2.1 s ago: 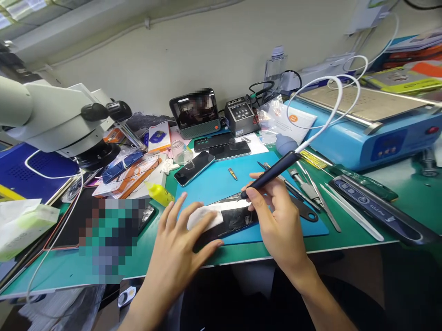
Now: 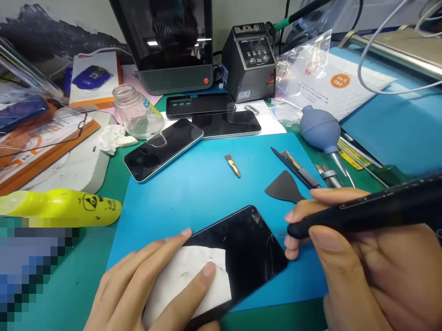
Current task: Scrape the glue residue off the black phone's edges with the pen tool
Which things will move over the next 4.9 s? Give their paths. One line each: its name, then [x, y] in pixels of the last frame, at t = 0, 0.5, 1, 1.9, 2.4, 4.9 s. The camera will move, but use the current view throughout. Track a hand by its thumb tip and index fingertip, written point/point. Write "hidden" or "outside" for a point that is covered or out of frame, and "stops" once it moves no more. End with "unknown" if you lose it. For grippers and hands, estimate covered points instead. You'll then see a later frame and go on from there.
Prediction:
black phone with cracked screen: hidden hidden [220, 263] [229, 265] [220, 272] [189, 221]
black pen tool with white cable: [369, 211] [330, 216] [375, 205] [405, 190] [380, 215] hidden
white folded tissue: hidden hidden [205, 275] [239, 316] outside [79, 271]
right hand: [315, 214]/[310, 190] [274, 193]/[279, 174] [321, 220]/[314, 192] [342, 228]/[317, 197] [316, 232]/[320, 204] unknown

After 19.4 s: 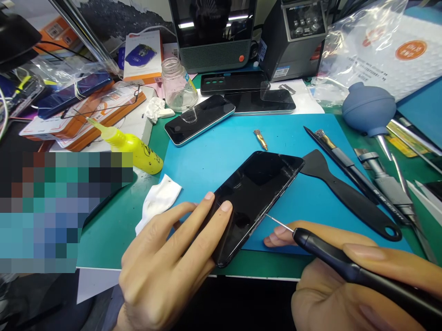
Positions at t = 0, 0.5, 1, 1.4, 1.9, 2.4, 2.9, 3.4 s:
black phone with cracked screen: [251, 200] [252, 200] [250, 197] [245, 182] [238, 184] stops
black pen tool with white cable: hidden [386, 295] hidden hidden hidden hidden [334, 288] [336, 281]
left hand: [200, 235]/[222, 205] [203, 231]/[222, 207] [198, 225]/[224, 204] [192, 216]/[214, 195] [211, 221]/[215, 198] [207, 224]/[217, 201] stops

